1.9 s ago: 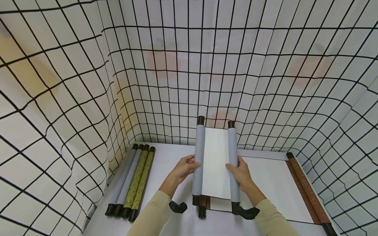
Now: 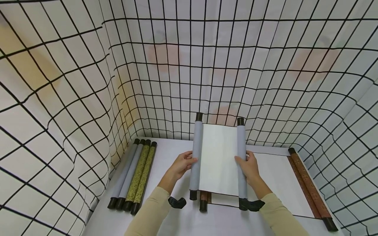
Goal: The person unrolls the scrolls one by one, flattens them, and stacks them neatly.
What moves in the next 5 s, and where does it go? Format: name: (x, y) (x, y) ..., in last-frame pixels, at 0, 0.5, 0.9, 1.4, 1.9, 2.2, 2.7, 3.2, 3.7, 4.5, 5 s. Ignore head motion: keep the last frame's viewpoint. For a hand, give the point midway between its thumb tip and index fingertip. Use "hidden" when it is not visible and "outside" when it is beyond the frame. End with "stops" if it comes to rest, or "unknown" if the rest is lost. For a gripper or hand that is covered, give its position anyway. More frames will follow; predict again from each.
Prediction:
right hand: (242, 153) (245, 152) (245, 152) (248, 153) (250, 150) (254, 150) (252, 151) (253, 151) (253, 151) (254, 151) (256, 152)

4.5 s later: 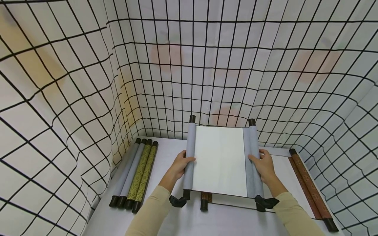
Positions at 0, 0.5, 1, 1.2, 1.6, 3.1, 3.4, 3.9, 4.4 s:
gray-blue scroll with white paper and black end caps: (222, 160) (223, 161) (222, 161) (222, 162) (223, 162) (224, 165) (225, 165) (226, 167) (226, 168)
left hand: (197, 155) (194, 155) (193, 155) (193, 155) (193, 154) (188, 156) stops
right hand: (255, 152) (257, 152) (257, 152) (258, 153) (260, 153) (267, 156) (268, 156) (270, 158) (272, 160)

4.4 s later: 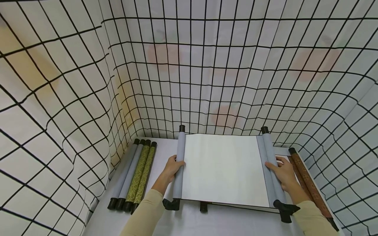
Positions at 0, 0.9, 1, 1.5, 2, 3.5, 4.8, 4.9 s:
gray-blue scroll with white paper and black end caps: (226, 168) (228, 168) (229, 168) (229, 168) (228, 169) (230, 170) (245, 174) (246, 176)
left hand: (186, 159) (185, 157) (187, 157) (184, 157) (179, 156) (180, 155) (196, 158) (196, 160)
right hand: (272, 159) (278, 160) (278, 160) (279, 159) (282, 160) (289, 161) (303, 170) (303, 172)

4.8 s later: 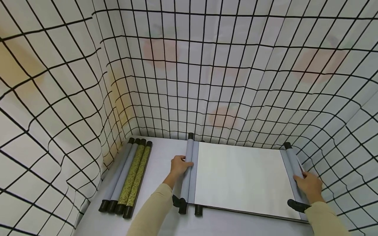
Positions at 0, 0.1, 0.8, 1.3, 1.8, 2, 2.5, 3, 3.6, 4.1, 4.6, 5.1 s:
left hand: (193, 160) (193, 161) (194, 163) (195, 164) (194, 162) (193, 161) (188, 157) (180, 154) (167, 153) (154, 153) (142, 154) (133, 160)
right hand: (302, 174) (301, 176) (298, 177) (299, 179) (297, 178) (298, 177) (290, 167) (273, 161) (252, 149) (229, 145) (203, 150) (182, 156)

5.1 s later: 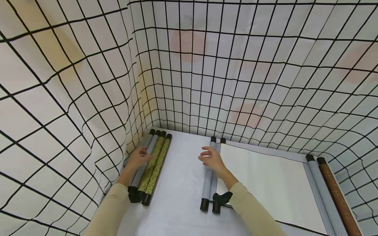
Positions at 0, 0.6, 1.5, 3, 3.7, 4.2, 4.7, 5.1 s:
green-gold patterned scroll with black end caps: (154, 167) (154, 167) (154, 166) (159, 163) (178, 158) (191, 155) (205, 156) (212, 160)
left hand: (154, 151) (154, 155) (154, 158) (160, 155) (177, 152) (190, 148) (203, 150) (209, 153)
right hand: (202, 152) (178, 161) (164, 167) (166, 164) (185, 160) (198, 156) (209, 157) (218, 161)

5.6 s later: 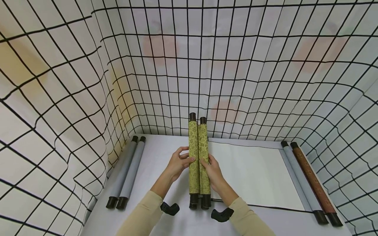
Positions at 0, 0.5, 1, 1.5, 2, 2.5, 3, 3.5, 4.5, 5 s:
green-gold patterned scroll with black end caps: (199, 159) (201, 160) (204, 160) (204, 160) (203, 159) (203, 159) (205, 161) (206, 162) (210, 163) (210, 163)
left hand: (195, 152) (198, 154) (199, 154) (203, 153) (203, 152) (200, 152) (203, 155) (201, 156) (204, 156) (207, 156)
right hand: (205, 155) (207, 156) (211, 156) (213, 155) (212, 154) (213, 153) (216, 156) (219, 156) (226, 154) (225, 155)

